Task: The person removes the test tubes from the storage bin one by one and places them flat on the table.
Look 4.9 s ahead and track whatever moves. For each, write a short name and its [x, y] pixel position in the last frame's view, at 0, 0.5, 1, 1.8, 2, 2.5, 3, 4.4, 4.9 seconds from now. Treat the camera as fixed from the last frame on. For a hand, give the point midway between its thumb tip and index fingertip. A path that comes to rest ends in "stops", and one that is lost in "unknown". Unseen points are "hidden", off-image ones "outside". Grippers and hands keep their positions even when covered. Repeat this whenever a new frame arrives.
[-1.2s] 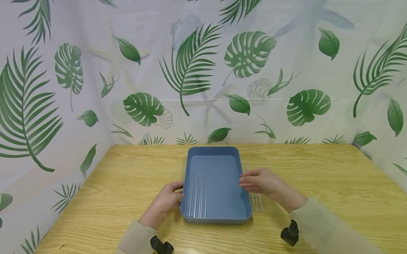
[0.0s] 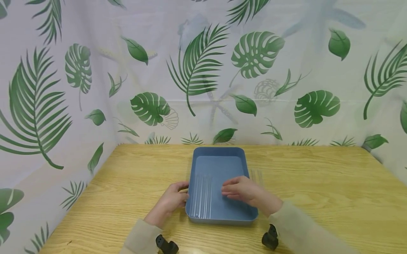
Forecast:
clear glass test tube: [209, 197] [209, 197] [209, 197] [209, 197] [209, 197] [208, 195] [208, 195] [210, 190] [214, 189]
right hand: [228, 182] [224, 185] [223, 186] [217, 187] [217, 187] [216, 188] [214, 187] [215, 182] [219, 180]

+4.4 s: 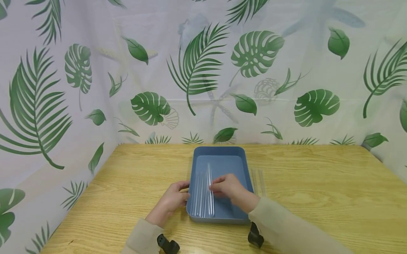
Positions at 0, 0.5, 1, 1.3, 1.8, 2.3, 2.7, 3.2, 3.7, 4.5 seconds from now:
clear glass test tube: [211, 189] [215, 188] [225, 186] [235, 186] [250, 186] [263, 188] [270, 189] [272, 191] stops
right hand: [216, 181] [220, 179] [229, 178] [237, 178] [251, 177] [263, 179] [269, 180] [272, 182] stops

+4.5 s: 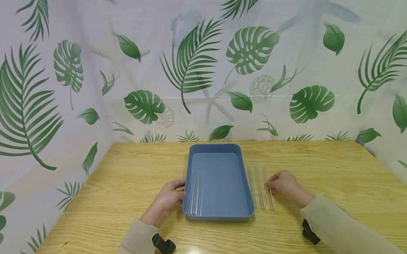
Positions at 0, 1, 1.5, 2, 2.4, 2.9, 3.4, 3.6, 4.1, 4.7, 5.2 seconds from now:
right hand: [268, 180] [268, 180] [269, 180] [269, 180] [268, 181] [268, 181] [269, 181] [269, 181] [270, 172] [269, 167] [264, 167]

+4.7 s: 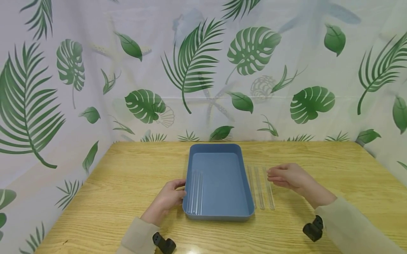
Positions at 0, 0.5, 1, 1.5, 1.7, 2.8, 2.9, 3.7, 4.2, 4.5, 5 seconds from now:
right hand: [269, 167] [265, 167] [251, 168] [238, 173] [234, 175] [222, 180] [221, 180] [213, 183] [208, 184] stops

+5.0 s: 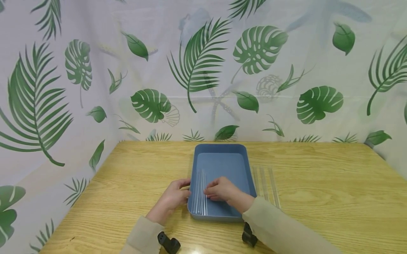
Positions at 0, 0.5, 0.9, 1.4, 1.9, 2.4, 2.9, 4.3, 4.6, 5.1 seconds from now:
clear glass test tube: [204, 192] [204, 192] [204, 192] [205, 191] [207, 187] [215, 185] [237, 182] [283, 185] stops
right hand: [211, 185] [211, 186] [210, 186] [211, 185] [212, 179] [220, 176] [239, 174] [281, 177] [282, 178] [283, 180]

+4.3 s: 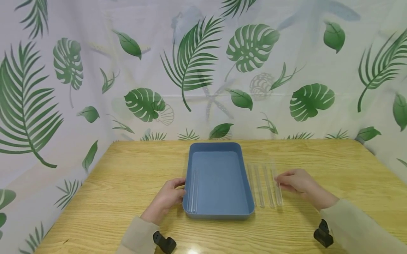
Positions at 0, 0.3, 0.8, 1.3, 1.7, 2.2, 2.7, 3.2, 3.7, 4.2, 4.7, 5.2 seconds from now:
right hand: [275, 174] [276, 175] [277, 177] [277, 177] [276, 177] [276, 178] [277, 178] [279, 178] [277, 169] [267, 168] [248, 171] [229, 174]

